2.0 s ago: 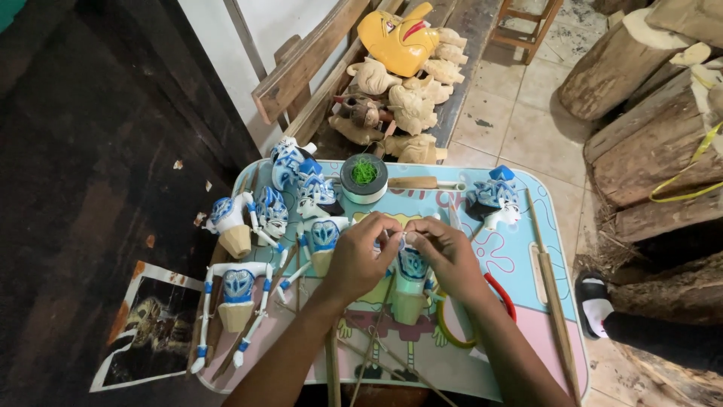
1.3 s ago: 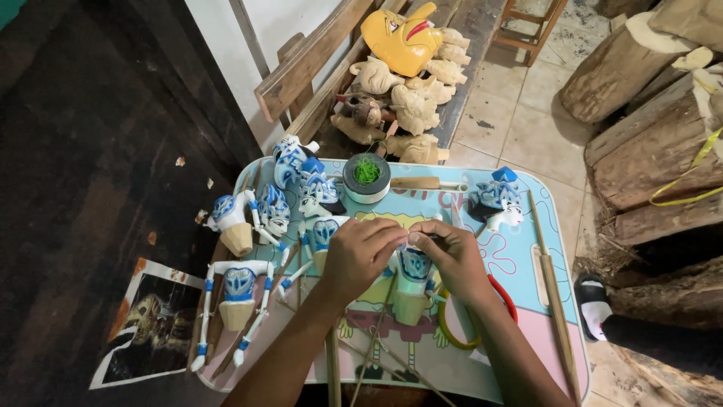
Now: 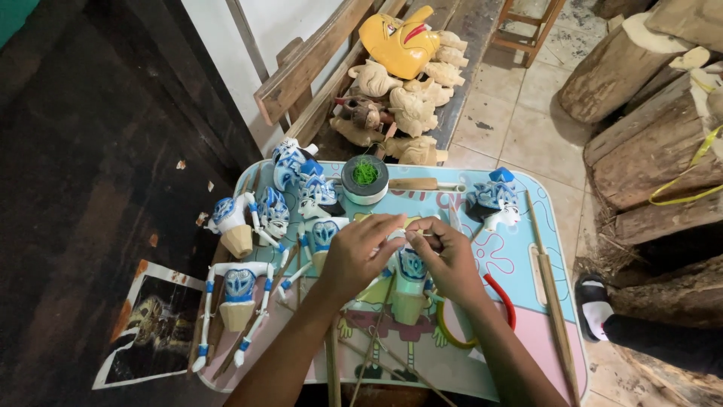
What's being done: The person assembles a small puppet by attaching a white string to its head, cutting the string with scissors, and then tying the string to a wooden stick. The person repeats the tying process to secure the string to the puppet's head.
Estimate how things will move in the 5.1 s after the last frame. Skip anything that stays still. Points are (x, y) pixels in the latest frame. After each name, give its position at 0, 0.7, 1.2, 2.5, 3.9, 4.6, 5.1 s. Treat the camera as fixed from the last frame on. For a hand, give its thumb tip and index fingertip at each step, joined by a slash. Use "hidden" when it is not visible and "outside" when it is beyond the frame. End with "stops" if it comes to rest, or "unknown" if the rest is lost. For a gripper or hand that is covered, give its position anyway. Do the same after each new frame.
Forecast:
white string: (406, 232) (403, 232) (401, 231) (415, 249) (396, 229) (417, 246) (426, 245)
left hand: (404, 238)/(409, 221) (392, 232)/(399, 226) (393, 227)/(397, 224) (395, 230)/(396, 226) (364, 212)/(366, 211) (397, 227)/(401, 230) (403, 234)/(406, 240)
right hand: (410, 237)/(405, 233) (412, 238)/(407, 236) (406, 240)/(402, 236) (443, 274)/(440, 269) (458, 226)/(451, 233) (457, 225)/(459, 228) (480, 215)/(477, 218)

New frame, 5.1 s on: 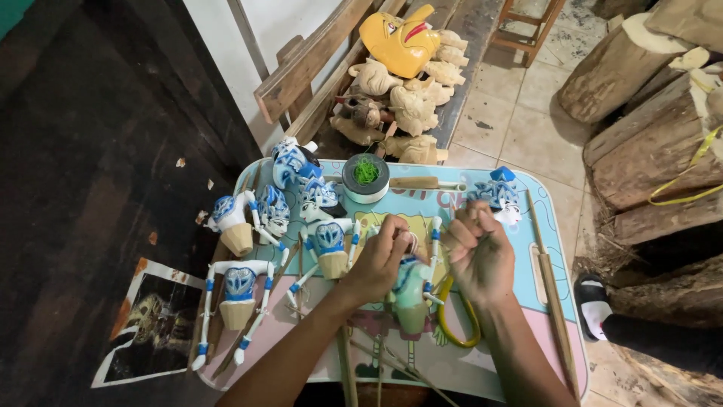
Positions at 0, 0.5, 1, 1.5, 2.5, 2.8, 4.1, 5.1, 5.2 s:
white string: (427, 243) (419, 257) (437, 254) (423, 242) (409, 243) (406, 242) (406, 246) (407, 235) (418, 230)
blue and white puppet torso: (411, 293) (391, 286) (383, 290) (392, 301) stops
left hand: (404, 233)/(407, 238) (382, 224)/(386, 228) (380, 222)/(389, 230) (410, 240)/(406, 246) (407, 237)/(412, 229) (401, 230)/(406, 226) (403, 239)/(406, 237) stops
right hand: (481, 214)/(479, 216) (454, 239)/(439, 234) (527, 202)/(522, 201) (447, 220)/(443, 223) (410, 242)/(406, 244) (408, 242)/(404, 244) (405, 250)/(401, 256) (411, 244)/(410, 231) (427, 229)/(427, 220)

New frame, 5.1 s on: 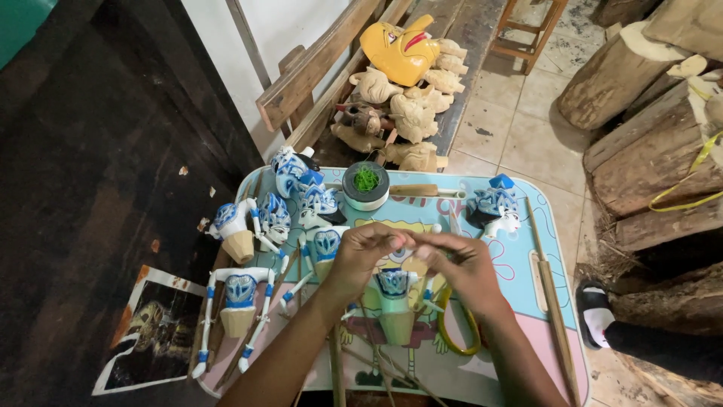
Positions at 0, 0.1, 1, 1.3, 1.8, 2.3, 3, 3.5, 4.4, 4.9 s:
white string: (408, 242) (418, 236) (409, 247) (411, 250) (413, 254) (411, 258) (412, 258) (413, 254) (413, 257) (421, 244)
left hand: (404, 240)/(408, 240) (405, 241)/(407, 241) (417, 254)/(419, 253) (419, 256)/(421, 253) (420, 260)/(423, 259) (419, 266)/(419, 265) (416, 262)/(420, 260) (417, 262)/(421, 258) (418, 266)/(419, 261) (418, 248)/(420, 241)
right hand: (411, 251)/(411, 237) (427, 236)/(427, 227) (422, 248)/(404, 241) (420, 251)/(407, 241) (422, 256)/(403, 247) (418, 261)/(407, 259) (417, 259)/(408, 257) (422, 259)/(408, 249) (421, 261)/(409, 258) (426, 246)/(423, 246)

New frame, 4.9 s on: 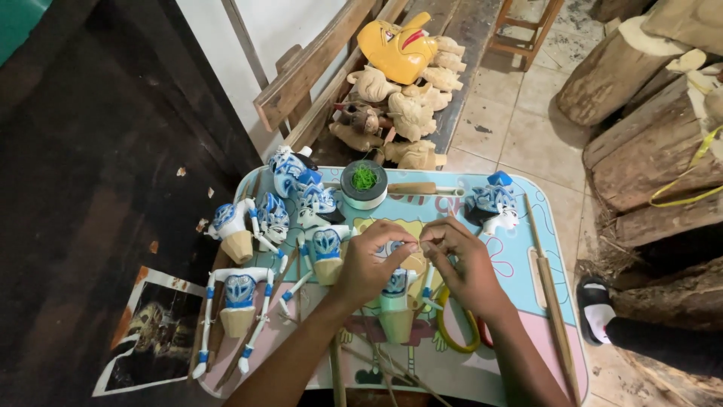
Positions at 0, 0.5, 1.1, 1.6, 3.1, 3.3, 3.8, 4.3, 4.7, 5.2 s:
white string: (418, 243) (397, 231) stops
white puppet arm with blue bands: (430, 271) (430, 265) (424, 268) (422, 270) (418, 270) (417, 270) stops
left hand: (416, 247)/(417, 240) (391, 228)/(394, 227) (397, 233)/(399, 231) stops
right hand: (423, 245)/(420, 245) (428, 239)/(437, 225) (418, 239)/(413, 224) (415, 241)/(406, 225) (411, 241)/(404, 225) stops

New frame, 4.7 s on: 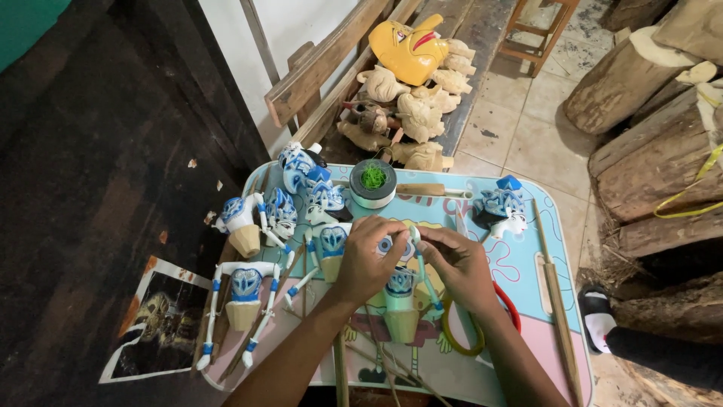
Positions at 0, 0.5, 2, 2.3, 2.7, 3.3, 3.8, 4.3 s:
white puppet arm with blue bands: (423, 271) (422, 272) (422, 270) (423, 269) (445, 270) (445, 251) (441, 270) (427, 273)
right hand: (420, 244)/(413, 227) (419, 245)/(414, 228) (418, 247)/(417, 229) (418, 245)/(415, 228) (442, 238)/(428, 227) (419, 242)/(420, 240) (434, 235)/(417, 233) (421, 245)/(402, 230)

